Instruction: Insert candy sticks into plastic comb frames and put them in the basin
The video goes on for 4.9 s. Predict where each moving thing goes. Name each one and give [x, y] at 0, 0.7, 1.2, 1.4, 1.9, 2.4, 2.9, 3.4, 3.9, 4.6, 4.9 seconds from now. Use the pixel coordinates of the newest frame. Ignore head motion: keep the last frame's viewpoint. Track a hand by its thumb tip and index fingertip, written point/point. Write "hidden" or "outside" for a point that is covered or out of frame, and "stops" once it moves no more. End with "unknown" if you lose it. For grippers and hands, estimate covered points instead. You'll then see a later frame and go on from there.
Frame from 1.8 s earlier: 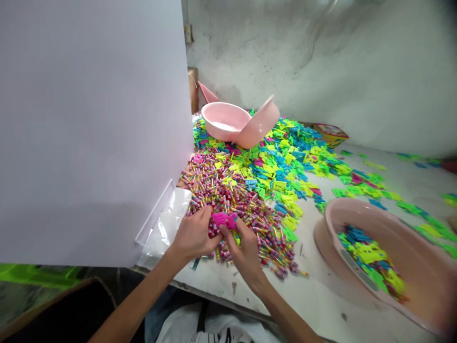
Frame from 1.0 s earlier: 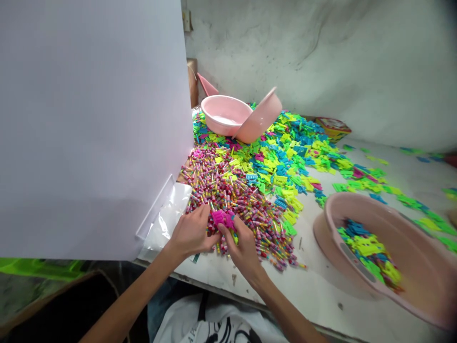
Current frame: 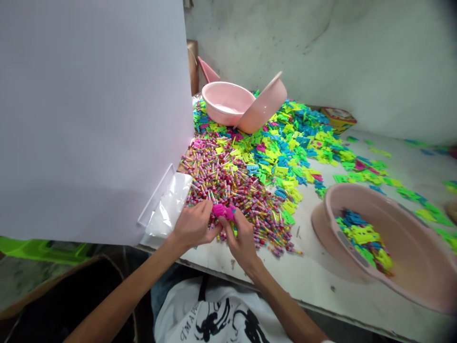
bunch of pink and yellow comb frames: [224, 212] [224, 210] [237, 205] [271, 193] [267, 190] [262, 188] [262, 197] [260, 198] [255, 198] [251, 203] [247, 207]
blue plastic comb frame: [252, 168] [252, 168] [252, 168] [252, 168] [258, 163] [244, 180] [237, 192] [232, 196] [228, 197] [225, 200] [222, 203]
left hand: [218, 221]/[212, 214] [218, 223]/[211, 219] [236, 216]/[230, 217] [222, 202]/[222, 196] [209, 194]/[208, 196] [219, 176]/[221, 176] [239, 205]/[225, 190] [233, 210]/[218, 196] [231, 210]/[217, 199] [227, 211]/[215, 197] [220, 215]/[212, 199]
right hand: [223, 217]/[222, 222] [221, 211]/[218, 215] [236, 201]/[234, 195] [270, 180]/[265, 174] [254, 167]/[257, 167] [255, 170]/[252, 173] [249, 183]/[252, 187] [243, 189]/[247, 193] [239, 191]/[243, 194] [235, 196]/[239, 198] [230, 200]/[234, 202]

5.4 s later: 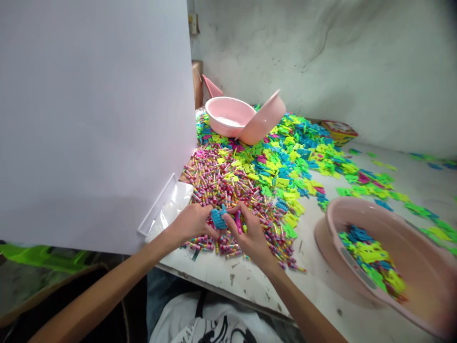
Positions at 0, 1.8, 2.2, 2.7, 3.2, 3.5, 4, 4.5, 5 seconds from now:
yellow plastic comb frame: hidden hidden [229, 157] [231, 158] [224, 177] [226, 180] [240, 179] [261, 183] [292, 178]
green plastic comb frame: hidden hidden [268, 185] [276, 186] [255, 170] [246, 176] [256, 177] [266, 180] [300, 175]
left hand: [217, 232]/[210, 220] [232, 204]/[231, 207] [237, 168]/[236, 167] [248, 160]/[245, 163] [227, 179]/[215, 179] [230, 184]/[218, 179] [243, 183]/[235, 181] [244, 177]/[238, 175] unknown
right hand: [225, 214]/[229, 217] [366, 216]/[400, 216] [268, 185]/[273, 182] [284, 181]/[275, 181] [262, 170]/[258, 167] [254, 176]/[249, 173] [258, 181]/[252, 175] [258, 175]/[255, 176] [291, 168]/[285, 163]

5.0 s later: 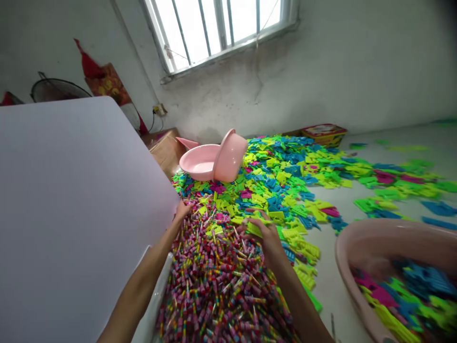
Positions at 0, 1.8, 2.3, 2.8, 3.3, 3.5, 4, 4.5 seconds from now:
yellow plastic comb frame: [256, 229] [248, 228] hidden hidden hidden hidden [233, 319] [324, 324]
pink plastic comb frame: hidden [235, 229] [229, 242] [222, 241] [229, 252] [234, 266] [226, 311] [273, 331]
blue plastic comb frame: hidden [232, 243] [223, 258] [218, 262] [225, 268] [231, 289] [222, 318] hidden
right hand: [247, 218]/[246, 209] [249, 217]/[238, 216] [227, 227]/[223, 230] [212, 239]/[211, 234] [238, 235]/[224, 244] [237, 253]/[227, 254] [213, 324]/[219, 281] [304, 322]/[304, 306]

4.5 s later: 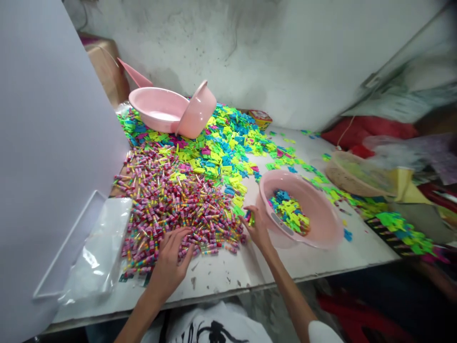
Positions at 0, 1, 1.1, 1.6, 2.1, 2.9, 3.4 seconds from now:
yellow plastic comb frame: [249, 217] [264, 236] stops
pink plastic comb frame: [230, 223] [257, 232] stops
green plastic comb frame: [238, 211] [234, 200] [233, 200] [195, 217] [188, 231] [189, 237] [187, 239]
left hand: [190, 245]/[192, 233] [170, 228]/[168, 221] [169, 225]/[166, 217] [177, 217]/[178, 210] [169, 226]/[177, 223] [190, 246]/[172, 232] [188, 248]/[171, 237]

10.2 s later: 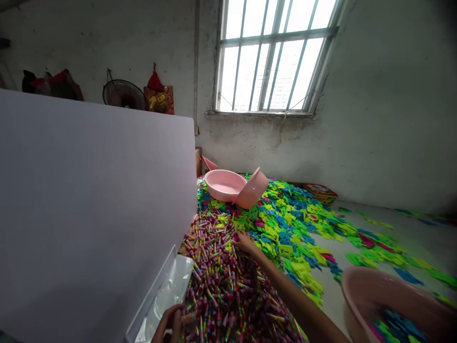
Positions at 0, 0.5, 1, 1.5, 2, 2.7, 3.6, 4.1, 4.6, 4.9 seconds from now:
pink plastic comb frame: [236, 237] [232, 230] [202, 288] [200, 304] [203, 310] [203, 327] [208, 332] [210, 339] [213, 337] outside
right hand: [233, 237]/[236, 232] [228, 228]/[229, 229] [198, 282]/[204, 290] [196, 302]/[206, 309] [197, 303]/[207, 314] [196, 319]/[200, 327] [201, 322]/[208, 337] [205, 331]/outside [205, 326]/outside [208, 330]/outside

